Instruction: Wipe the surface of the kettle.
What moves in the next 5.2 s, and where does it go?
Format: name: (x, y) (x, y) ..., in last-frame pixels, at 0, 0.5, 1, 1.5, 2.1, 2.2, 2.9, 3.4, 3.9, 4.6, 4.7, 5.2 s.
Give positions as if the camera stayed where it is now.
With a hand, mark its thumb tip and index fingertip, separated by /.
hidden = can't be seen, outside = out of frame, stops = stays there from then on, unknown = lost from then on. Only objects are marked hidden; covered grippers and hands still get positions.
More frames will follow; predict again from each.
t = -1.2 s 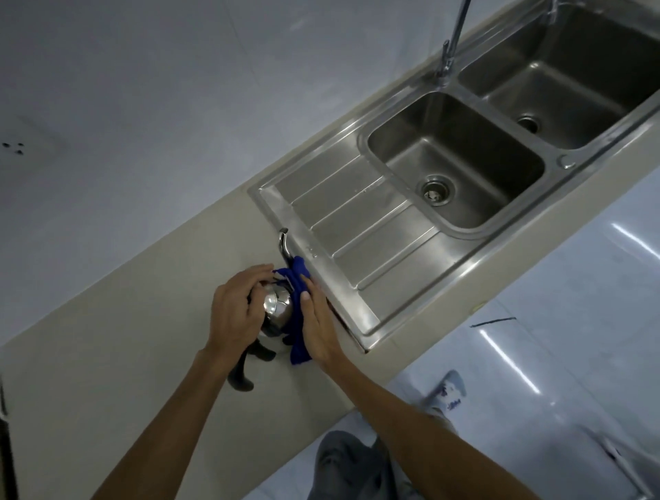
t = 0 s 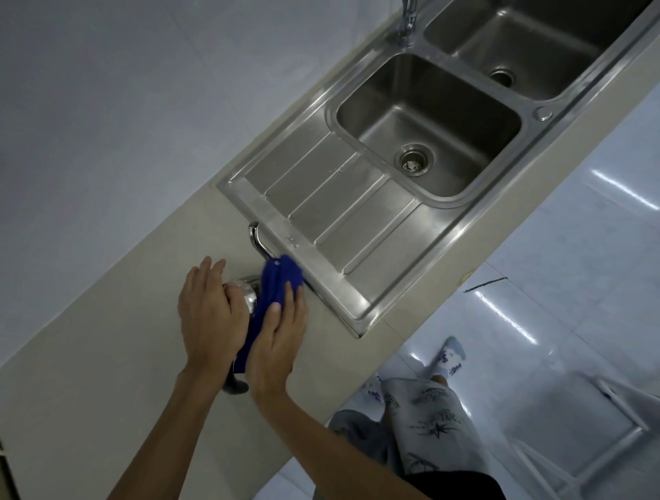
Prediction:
steel gooseneck kettle: (245, 301) (244, 303) (247, 307) (250, 305) (244, 312) (242, 312) (234, 311) (227, 304) (231, 306) (230, 293) (235, 287) (242, 288)
blue cloth: (272, 294) (260, 286) (280, 318) (285, 281) (292, 299) (288, 302) (261, 293) (248, 291) (240, 287) (241, 277) (246, 275) (263, 274)
left hand: (225, 285)/(218, 263) (221, 270)/(236, 295) (232, 281)/(237, 280) (246, 287)/(216, 277) (252, 309)/(231, 271) (245, 313)/(230, 269) (204, 281)/(208, 262) (204, 277)/(217, 257) (201, 268)/(199, 251) (215, 266)/(206, 236) (220, 265)/(211, 233) (220, 265)/(223, 237)
right hand: (280, 304)/(289, 282) (263, 293)/(267, 268) (285, 296)/(288, 285) (294, 262)/(283, 256) (283, 276)/(276, 281) (281, 286)/(272, 291) (272, 305)/(260, 291) (273, 304)/(257, 302) (243, 286)/(227, 269) (233, 253)/(220, 248) (238, 249)/(227, 247) (248, 242)/(236, 251)

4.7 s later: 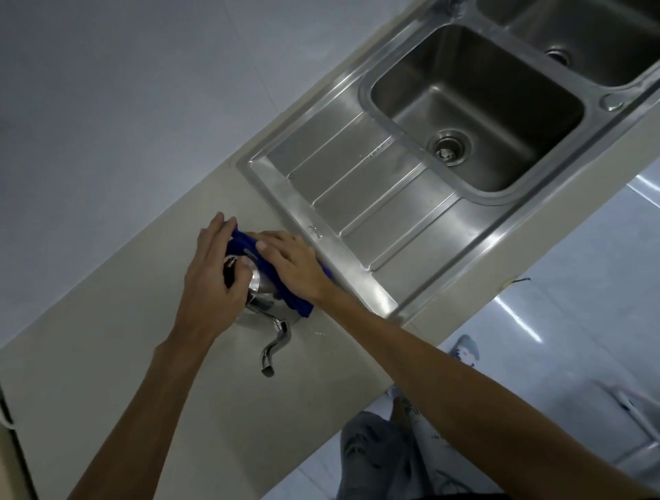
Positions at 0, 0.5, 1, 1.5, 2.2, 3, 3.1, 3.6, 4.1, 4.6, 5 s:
steel gooseneck kettle: (257, 282) (265, 284) (259, 288) (250, 298) (251, 298) (249, 318) (246, 320) (237, 322) (236, 323) (231, 331) (151, 378)
blue cloth: (270, 271) (286, 270) (283, 278) (267, 275) (280, 288) (347, 273) (362, 266) (366, 278) (384, 279) stops
left hand: (242, 258)/(232, 221) (242, 257)/(246, 226) (239, 259)/(242, 238) (223, 271)/(221, 255) (257, 271)/(239, 252) (243, 347)/(227, 272) (245, 346)/(224, 272) (241, 351)/(216, 274) (226, 357)/(209, 283) (226, 363)/(202, 318) (146, 409)/(102, 354)
right hand: (261, 239)/(247, 235) (271, 232)/(257, 240) (274, 242)/(265, 240) (267, 247)/(255, 239) (271, 260)/(265, 257) (317, 274)/(315, 256) (334, 277)/(330, 255) (359, 322)/(345, 287) (285, 347)/(284, 325) (288, 320)/(295, 324) (213, 331)/(217, 328)

